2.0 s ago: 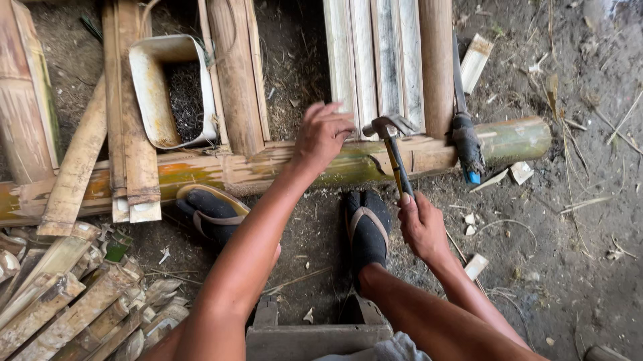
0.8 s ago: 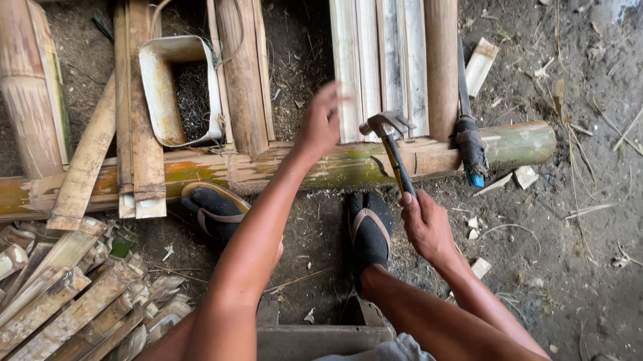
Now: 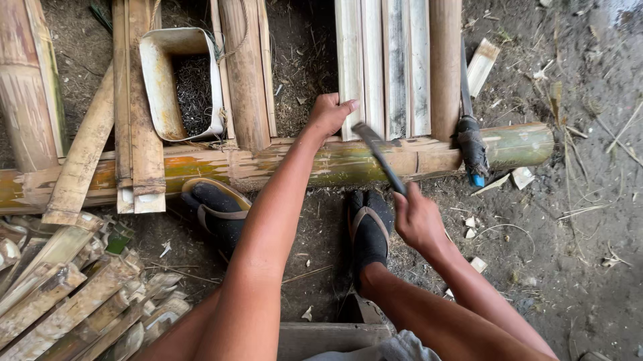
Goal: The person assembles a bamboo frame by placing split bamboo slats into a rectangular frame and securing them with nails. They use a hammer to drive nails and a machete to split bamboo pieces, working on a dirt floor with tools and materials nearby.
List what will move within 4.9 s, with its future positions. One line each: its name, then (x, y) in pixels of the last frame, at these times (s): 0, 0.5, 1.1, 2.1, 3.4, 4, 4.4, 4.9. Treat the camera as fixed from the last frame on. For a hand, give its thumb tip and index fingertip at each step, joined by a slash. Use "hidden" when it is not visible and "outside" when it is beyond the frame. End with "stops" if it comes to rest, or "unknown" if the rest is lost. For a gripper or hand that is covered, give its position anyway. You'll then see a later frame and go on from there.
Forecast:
claw hammer with yellow and black handle: (382, 160) (383, 156) (290, 138) (332, 91) (407, 17) stops
split bamboo slat: (142, 92) (142, 92) (133, 64) (99, 69) (329, 82) (333, 84) (333, 80) (329, 74)
left hand: (357, 103)/(351, 112) (353, 103)/(345, 113) (148, 103)/(135, 87) (106, 82)/(118, 73) (352, 111)/(317, 99) (329, 105)/(328, 114) (329, 103)/(345, 64) (333, 103)/(351, 84)
right hand: (395, 192)/(403, 198) (397, 198)/(401, 199) (301, 184)/(307, 162) (348, 152)/(344, 114) (345, 176)/(342, 184) (336, 184)/(338, 195) (339, 185)/(338, 195) (339, 172)/(331, 180)

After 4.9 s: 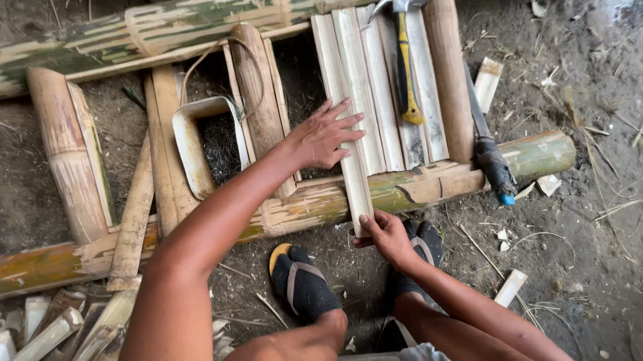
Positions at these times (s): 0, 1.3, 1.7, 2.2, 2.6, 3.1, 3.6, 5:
machete with wrapped blue-tipped handle: (482, 133) (482, 133) (475, 120) (453, 158) (434, 163) (437, 163) (431, 162) (421, 162)
split bamboo slat: (343, 125) (330, 110) (382, 160) (422, 206) (425, 206) (418, 226) (416, 217) (408, 220)
left hand: (350, 151)/(364, 131) (387, 196)/(370, 151) (416, 156)/(382, 172) (438, 189)/(419, 214) (435, 194)/(424, 216) (417, 235)/(409, 232) (413, 232)/(406, 230) (410, 230)/(405, 229)
right hand: (363, 214)/(357, 220) (436, 219)/(426, 213) (484, 171)/(500, 162) (464, 243)/(477, 221) (454, 252)/(462, 228) (444, 245)/(458, 232) (442, 235)/(452, 226) (433, 240)/(441, 231)

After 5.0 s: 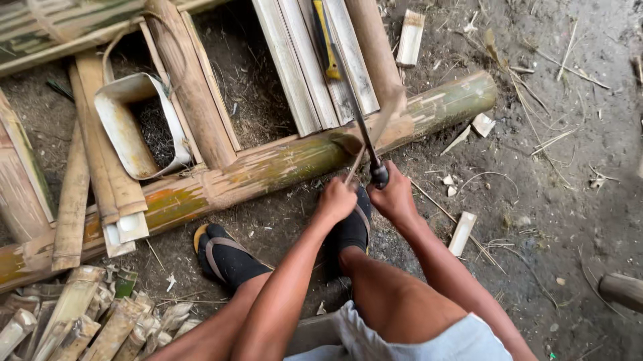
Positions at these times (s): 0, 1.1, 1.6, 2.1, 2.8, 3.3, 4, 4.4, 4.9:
claw hammer with yellow and black handle: (323, 30) (323, 30) (323, 30) (326, 13) outside (219, 109) (288, 20) (287, 20) (277, 18)
machete with wrapped blue-tipped handle: (360, 118) (418, 67) (405, 58) stops
split bamboo slat: (352, 172) (262, 136) (263, 72) (265, 62) (255, 65) stops
left hand: (355, 181)/(351, 181) (275, 81)/(271, 92) (267, 23)/(236, 31) (264, 15)/(249, 30) (139, 129)/(144, 131) (163, 129)/(157, 134) outside (244, 1)/(238, 1) (237, 3)/outside
right hand: (371, 183)/(378, 173) (409, 102)/(430, 89) (335, 62)/(352, 34) (323, 59)/(341, 36) (314, 65)/(306, 53) (222, 135)/(236, 136) (283, 45)/(292, 58) (280, 38)/(286, 53) (277, 38)/(289, 50)

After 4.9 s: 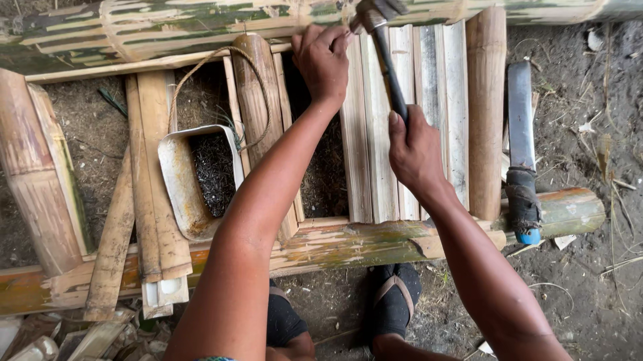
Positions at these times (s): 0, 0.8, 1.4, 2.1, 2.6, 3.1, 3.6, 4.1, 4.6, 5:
claw hammer with yellow and black handle: (387, 62) (402, 89) (402, 49) (406, 96) (392, 225) (397, 248) (417, 248) (418, 259) (421, 269) (414, 259)
left hand: (346, 34)/(343, 29) (370, 82)/(354, 101) (366, 79)/(360, 95) (364, 86)/(335, 86) (229, 175)/(232, 176) (222, 173)/(224, 179) (368, 213)/(367, 209) (371, 210)/(368, 213) (370, 206)/(366, 214) (361, 207)/(374, 208)
right hand: (394, 113)/(400, 123) (399, 127)/(403, 143) (400, 108)/(402, 116) (409, 149)/(408, 163) (402, 253)/(411, 260) (406, 276)/(413, 276) (423, 282)/(427, 288) (427, 297)/(429, 294) (427, 300)/(429, 286) (424, 284)/(429, 288)

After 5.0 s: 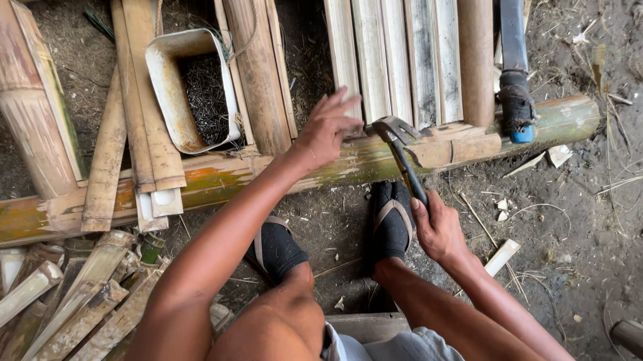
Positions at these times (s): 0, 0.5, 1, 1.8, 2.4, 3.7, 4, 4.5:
claw hammer with yellow and black handle: (402, 160) (407, 156) (398, 145) (394, 157) (418, 59) (415, 37) stops
split bamboo slat: (153, 95) (153, 95) (153, 95) (153, 95) (124, 77) (239, 84) (327, 74) (313, 87)
left hand: (350, 129)/(363, 128) (365, 101)/(355, 104) (362, 99)/(348, 107) (357, 102)/(349, 108) (127, 60)/(126, 54) (253, 99)/(274, 93) (328, 77)/(332, 83) (311, 96)/(310, 99)
right hand: (415, 198)/(421, 205) (418, 196)/(423, 206) (419, 185)/(426, 195) (409, 196)/(414, 191) (432, 110)/(445, 95) (321, 183)/(318, 161) (334, 186)/(339, 169) (337, 201)/(344, 159)

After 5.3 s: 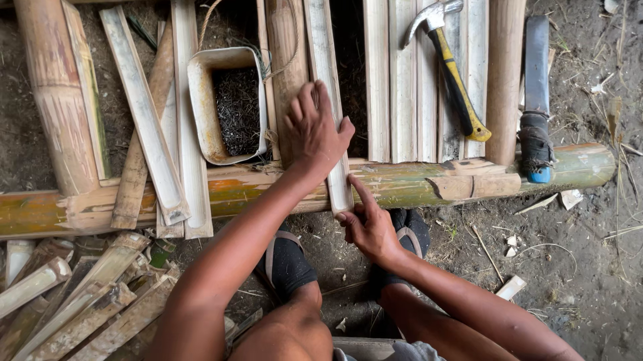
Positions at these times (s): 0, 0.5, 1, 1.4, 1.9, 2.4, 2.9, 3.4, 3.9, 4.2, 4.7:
machete with wrapped blue-tipped handle: (535, 103) (535, 103) (535, 103) (535, 103) (535, 103) (535, 103) (535, 103) (572, 116) (496, 163) (491, 163) (526, 177)
split bamboo slat: (329, 100) (331, 104) (368, 105) (367, 100) (362, 105) (363, 107) (356, 102) (404, 178) (396, 221) (396, 220) (440, 222)
left hand: (346, 122)/(317, 86) (349, 124)/(328, 77) (377, 134)/(374, 90) (375, 130)/(382, 93) (352, 162)/(378, 123) (349, 169)/(378, 122) (401, 188)/(384, 140) (489, 165)/(450, 188) (465, 184)/(434, 211) (461, 182)/(431, 209) (471, 239)/(459, 231)
right hand: (342, 217)/(353, 177) (335, 213)/(348, 175) (373, 213)/(385, 177) (370, 208)/(384, 174) (368, 209)/(382, 173) (367, 209)/(381, 174) (444, 219)/(433, 185) (564, 145)/(562, 147) (477, 242)/(498, 227) (475, 242)/(495, 226) (496, 256)/(522, 247)

